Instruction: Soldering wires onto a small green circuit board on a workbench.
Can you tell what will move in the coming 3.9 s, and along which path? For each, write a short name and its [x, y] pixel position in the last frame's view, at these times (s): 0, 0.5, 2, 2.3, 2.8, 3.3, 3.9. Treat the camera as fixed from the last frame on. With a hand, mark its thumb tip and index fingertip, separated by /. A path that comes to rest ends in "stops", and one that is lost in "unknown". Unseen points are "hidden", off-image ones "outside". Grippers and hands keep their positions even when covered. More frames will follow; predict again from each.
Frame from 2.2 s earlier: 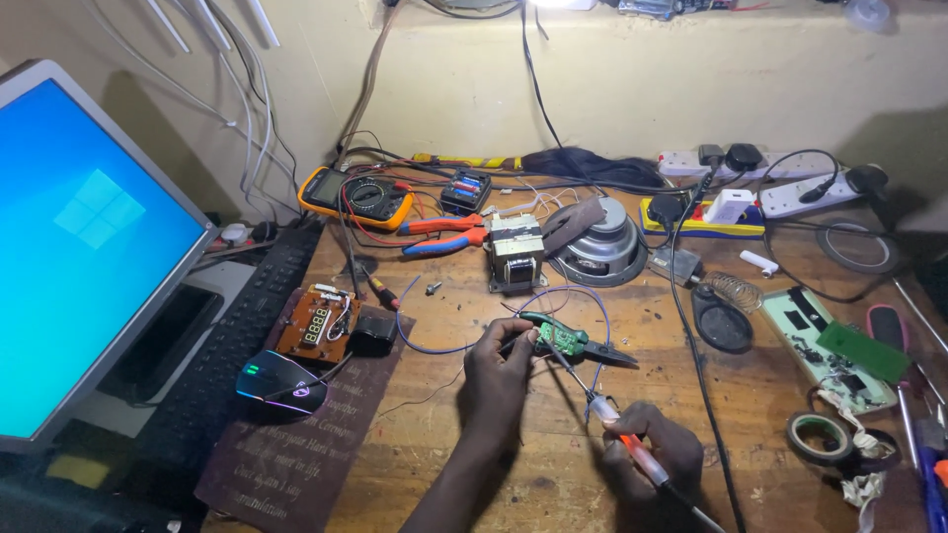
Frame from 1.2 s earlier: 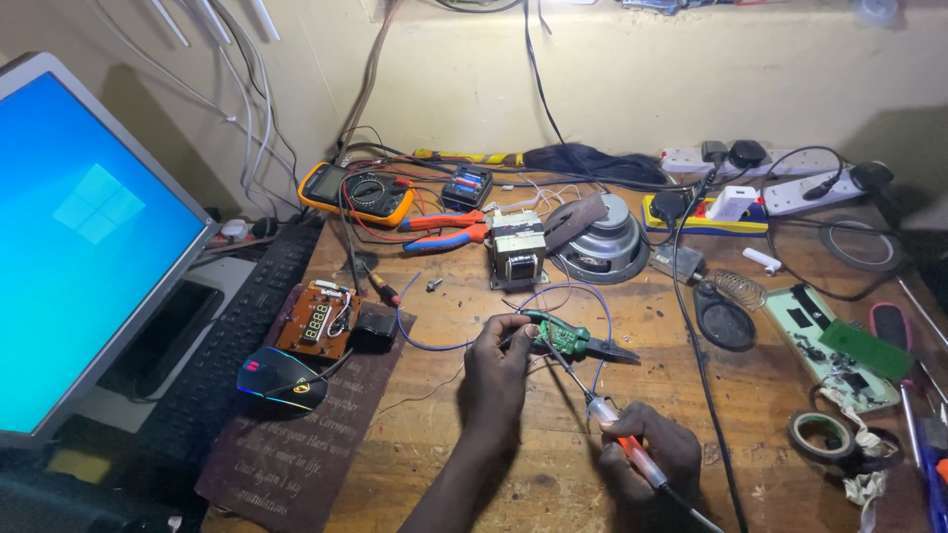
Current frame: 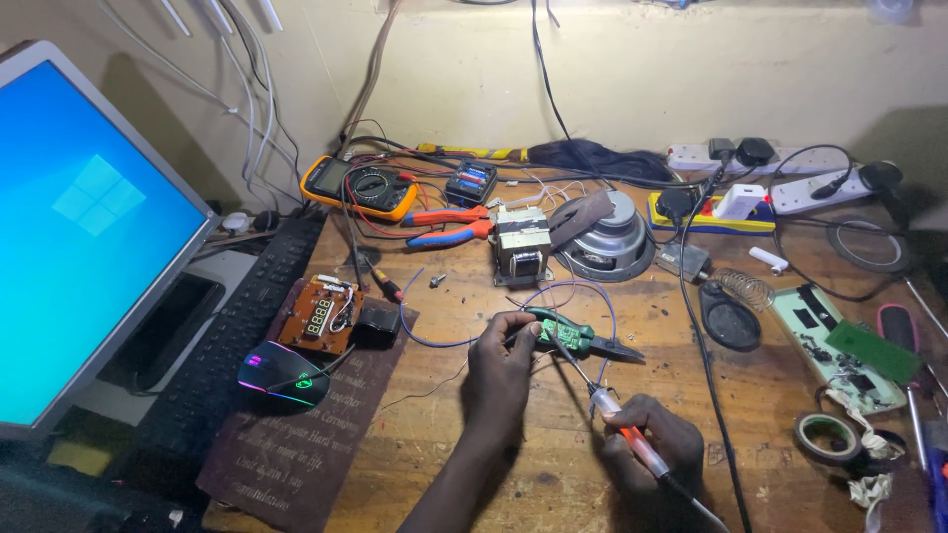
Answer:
soldering iron with clear and orange handle: [627, 429] [627, 421] [637, 418] [636, 416] [643, 409] [638, 408] [676, 386]
left hand: [534, 325]/[537, 328] [532, 326]/[537, 327] [534, 327]/[538, 330] [534, 328]/[539, 330] [533, 329]/[537, 329] [533, 329]/[535, 324] [488, 316]/[487, 302]
right hand: [613, 433]/[610, 434] [613, 424]/[611, 431] [620, 420]/[619, 425] [621, 419]/[620, 421] [631, 412]/[630, 420] [629, 420]/[630, 422] [658, 398]/[671, 387]

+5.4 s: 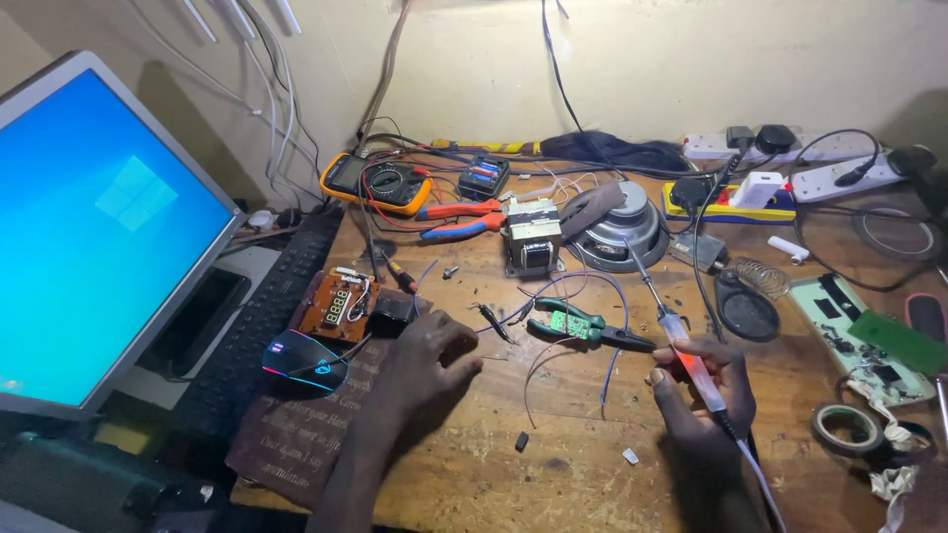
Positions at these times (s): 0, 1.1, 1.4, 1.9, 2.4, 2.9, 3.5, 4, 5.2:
soldering iron with clear and orange handle: [687, 355] [646, 360] [649, 377] [653, 351] [653, 349] [648, 377] [642, 399] [632, 399] [616, 405]
short black wire piece: [493, 321] [509, 309] [514, 305] [485, 311] [485, 311] [520, 313] [511, 310] stops
left hand: [478, 357]/[472, 345] [520, 329]/[533, 325] [507, 314]/[522, 300] [541, 308]/[554, 292] [594, 330]/[594, 323] [512, 312]/[515, 278] [519, 313]/[532, 301] [517, 316]/[523, 301] [513, 317]/[520, 302]
right hand: [653, 379]/[677, 350] [628, 357]/[640, 352] [635, 380]/[648, 359] [621, 358]/[645, 332] [621, 360]/[646, 333] [630, 373]/[633, 363] [628, 392]/[632, 387] [614, 391]/[617, 394] [598, 399]/[605, 397]

